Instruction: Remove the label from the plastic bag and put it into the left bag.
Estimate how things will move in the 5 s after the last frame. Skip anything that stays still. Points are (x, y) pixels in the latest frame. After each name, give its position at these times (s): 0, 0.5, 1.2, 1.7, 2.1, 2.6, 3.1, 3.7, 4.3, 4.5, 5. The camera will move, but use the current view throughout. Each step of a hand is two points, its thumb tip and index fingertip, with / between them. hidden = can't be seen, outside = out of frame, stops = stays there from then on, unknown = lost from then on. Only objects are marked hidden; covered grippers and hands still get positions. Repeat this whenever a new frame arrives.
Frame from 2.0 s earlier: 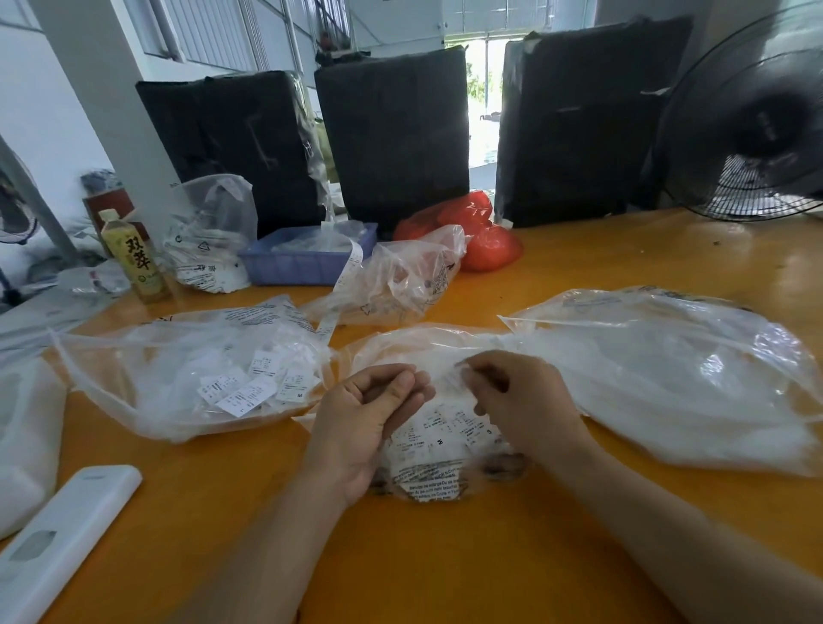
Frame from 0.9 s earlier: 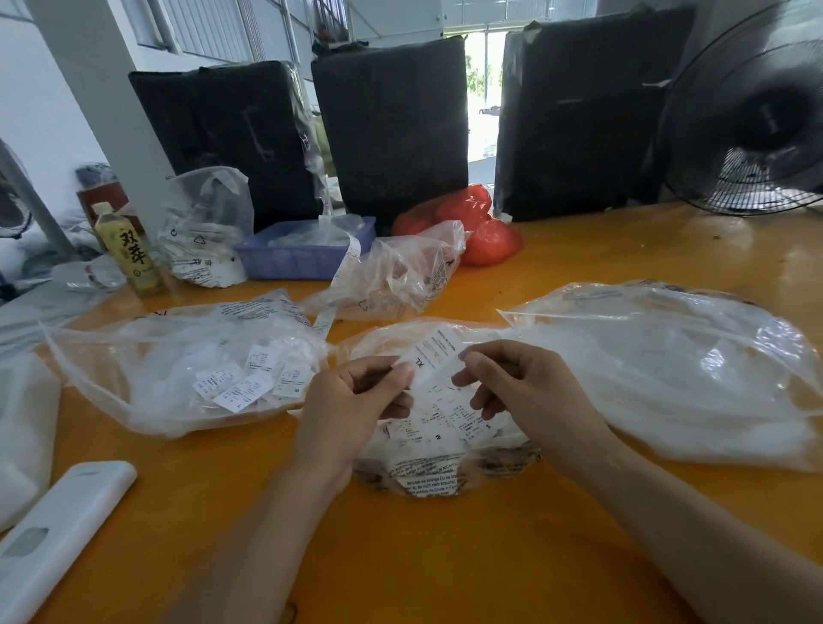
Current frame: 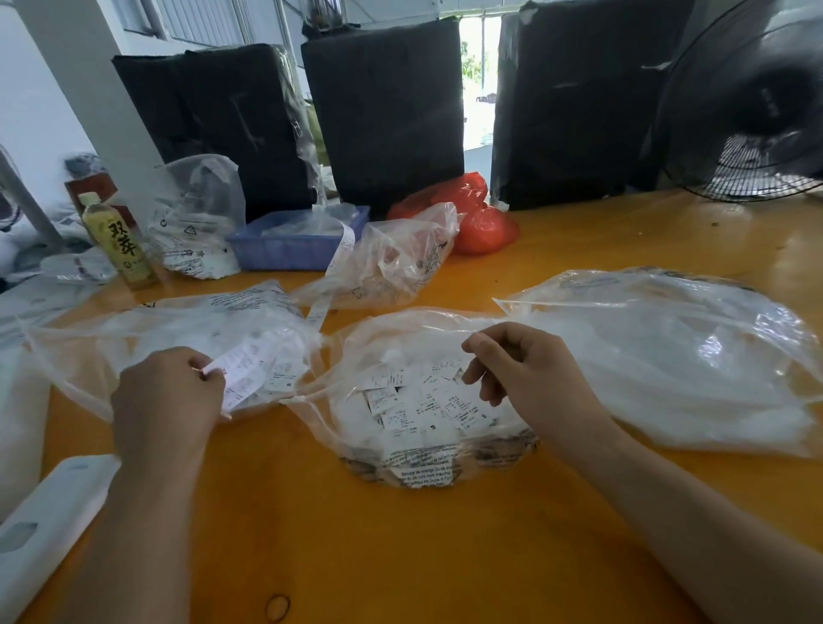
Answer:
white printed label: (237, 373) (216, 376) stops
white printed label: hidden hidden (480, 335) (469, 341) (467, 347) (472, 340) (459, 357) (458, 359) (437, 372) (428, 381) (424, 363)
left hand: (217, 372)/(203, 364) (382, 344)/(369, 325) (413, 353)/(421, 352) (425, 361)/(435, 354) (425, 363)/(434, 353) (430, 376)/(439, 359) (426, 368)/(433, 355) (425, 376)/(432, 361) (424, 371)/(424, 353) (428, 372)/(423, 351) (415, 369)/(410, 334)
right hand: (476, 335)/(468, 350) (453, 412)/(466, 393) (479, 331)/(483, 345) (475, 339)/(472, 339) (475, 344)/(472, 341) (477, 335)/(479, 331) (472, 351)/(471, 349) (471, 352)/(470, 347) (468, 349)/(466, 348) (453, 363)/(446, 367) (463, 354)/(467, 345)

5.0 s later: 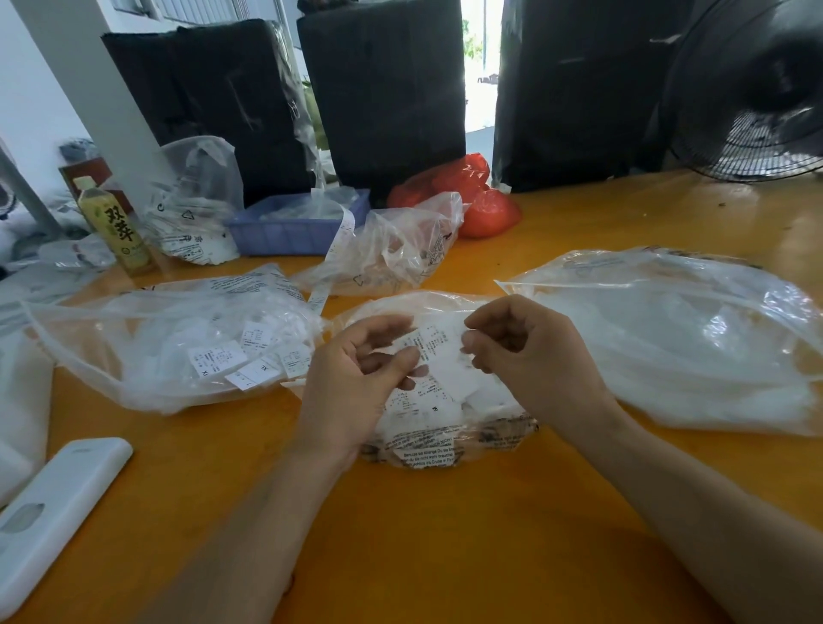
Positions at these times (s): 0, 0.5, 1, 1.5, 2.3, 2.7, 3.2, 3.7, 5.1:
white printed label: (426, 344) (358, 346) (293, 348) (231, 349) stops
white printed label: hidden hidden hidden hidden hidden hidden (458, 347) (474, 320) (464, 328)
left hand: (417, 351)/(411, 315) (221, 349)/(220, 337) (298, 321)/(297, 326) (415, 328)/(415, 317) (425, 341)/(428, 333) (423, 353)/(419, 344) (407, 340)/(417, 337) (412, 343)/(418, 335) (426, 345)/(440, 344)
right hand: (465, 335)/(469, 326) (641, 314)/(628, 324) (660, 312)/(651, 330) (522, 288)/(516, 291) (448, 342)/(455, 359) (462, 343)/(450, 337) (475, 327)/(469, 340) (483, 314)/(487, 326) (474, 325)/(477, 321)

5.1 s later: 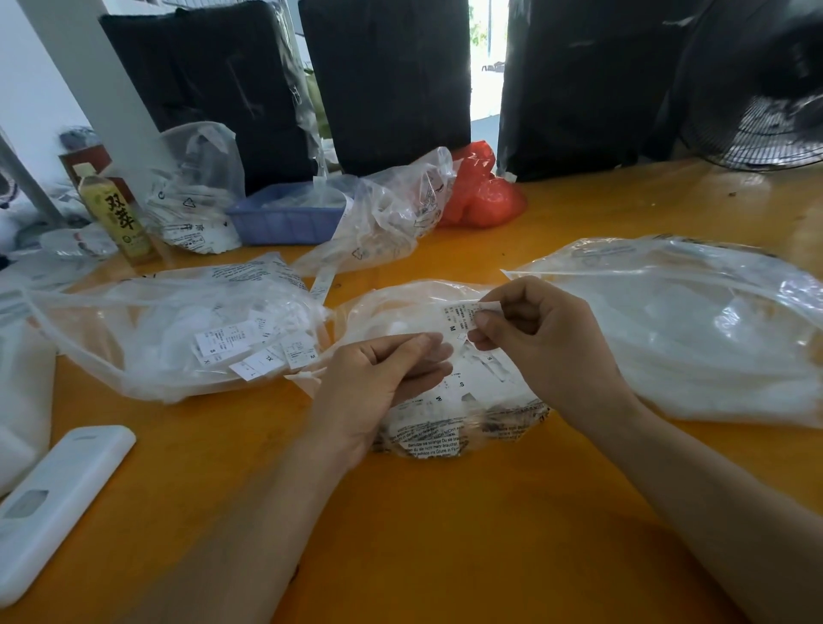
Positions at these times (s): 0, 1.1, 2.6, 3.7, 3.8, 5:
white printed label: (471, 316) (428, 366) hidden (222, 344) stops
left hand: (431, 334)/(445, 333) (434, 335)/(440, 325) (221, 329)/(213, 341) (451, 348)/(455, 344) (446, 341)/(452, 339) (437, 337)/(435, 335)
right hand: (481, 314)/(483, 310) (442, 346)/(441, 346) (667, 305)/(641, 301) (464, 325)/(465, 317) (465, 320)/(465, 307) (460, 392)/(490, 370)

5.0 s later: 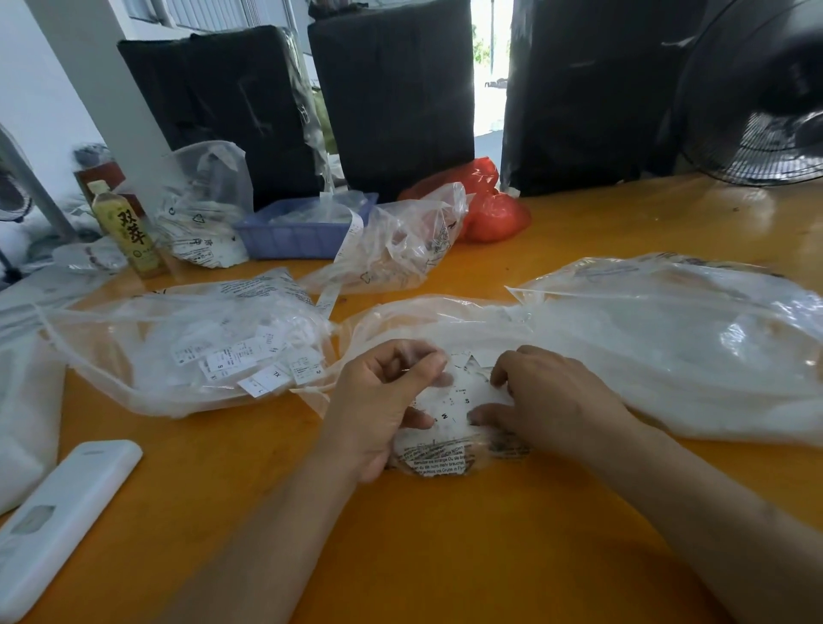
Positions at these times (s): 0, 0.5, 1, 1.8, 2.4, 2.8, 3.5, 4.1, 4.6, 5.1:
white printed label: hidden (491, 339) (488, 316) (464, 346) (463, 355) (462, 356) (463, 372) (454, 381) (438, 381) (331, 320)
left hand: (443, 354)/(441, 352) (427, 350)/(435, 347) (426, 349)/(436, 347) (450, 370)/(452, 359) (454, 382)/(459, 367) (458, 388)/(452, 358) (448, 371)/(442, 360) (452, 370)/(444, 361) (440, 357)/(431, 350) (314, 327)/(329, 307)
right hand: (466, 408)/(495, 386) (495, 331)/(485, 329) (493, 325)/(495, 313) (478, 337)/(475, 343) (488, 340)/(481, 339) (485, 340)/(479, 338) (483, 350)/(473, 351) (464, 367)/(462, 339) (453, 365)/(451, 353) (555, 301)/(556, 314)

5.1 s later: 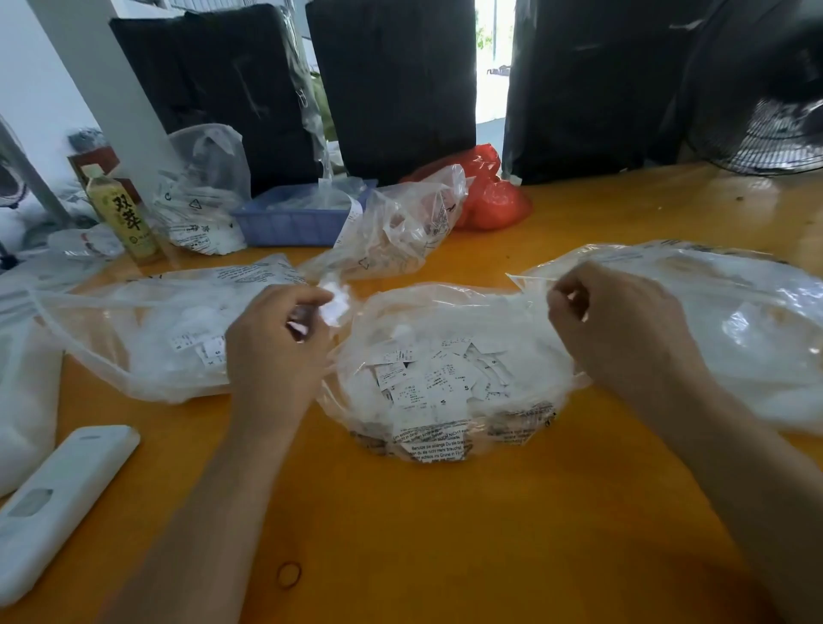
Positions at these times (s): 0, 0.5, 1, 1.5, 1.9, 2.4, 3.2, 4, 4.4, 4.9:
white printed label: (329, 304) (249, 320) (168, 338) stops
white printed label: hidden hidden hidden hidden hidden hidden hidden (487, 348) (491, 311) (487, 305)
left hand: (312, 313)/(328, 292) (247, 334)/(228, 334) (368, 308)/(371, 317) (390, 315)/(408, 329) (463, 348)/(446, 313) (433, 334)/(436, 332) (417, 326)/(413, 314) (428, 332)/(432, 320) (416, 328)/(429, 329) (442, 347)/(450, 338)
right hand: (557, 287)/(557, 300) (688, 336)/(667, 340) (623, 271)/(641, 299) (622, 245)/(604, 265) (484, 326)/(477, 311) (466, 331)/(470, 346) (417, 396)/(429, 379) (477, 339)/(492, 353) (502, 302)/(493, 311) (497, 300)/(492, 306)

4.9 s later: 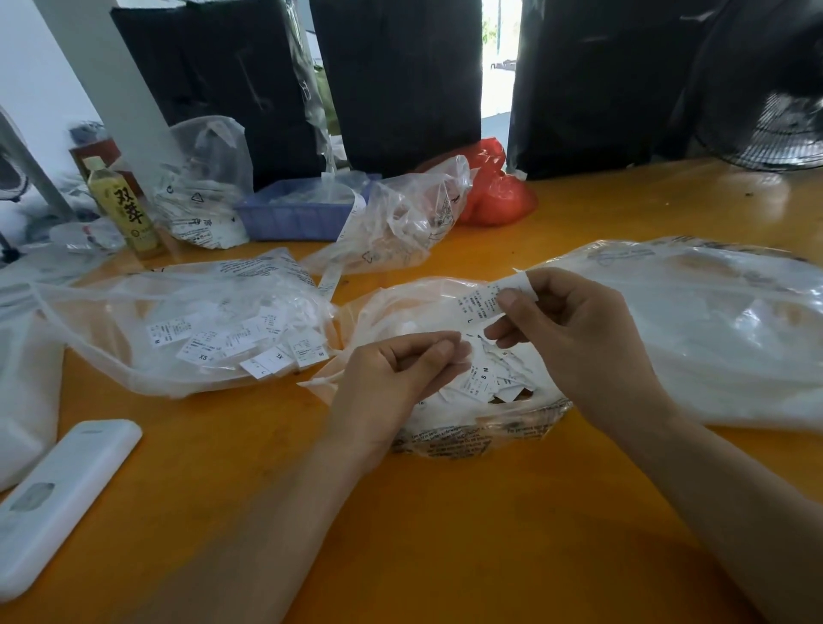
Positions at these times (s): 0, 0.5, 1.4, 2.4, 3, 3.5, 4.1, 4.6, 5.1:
white printed label: (494, 300) (478, 319) (476, 323) (479, 334) (461, 351) (447, 360) (443, 344) hidden hidden
left hand: (448, 343)/(455, 334) (465, 350)/(471, 350) (455, 365)/(451, 345) (433, 342)/(435, 338) (442, 341)/(447, 329) (439, 334)/(447, 324) (445, 352)/(439, 315) (223, 343)/(228, 320) (269, 316)/(271, 316)
right hand: (505, 295)/(500, 302) (490, 310)/(483, 310) (495, 315)/(484, 307) (494, 323)/(488, 322) (485, 321)/(489, 315) (475, 334)/(474, 327) (486, 324)/(488, 319) (691, 301)/(666, 308) (692, 290)/(671, 308)

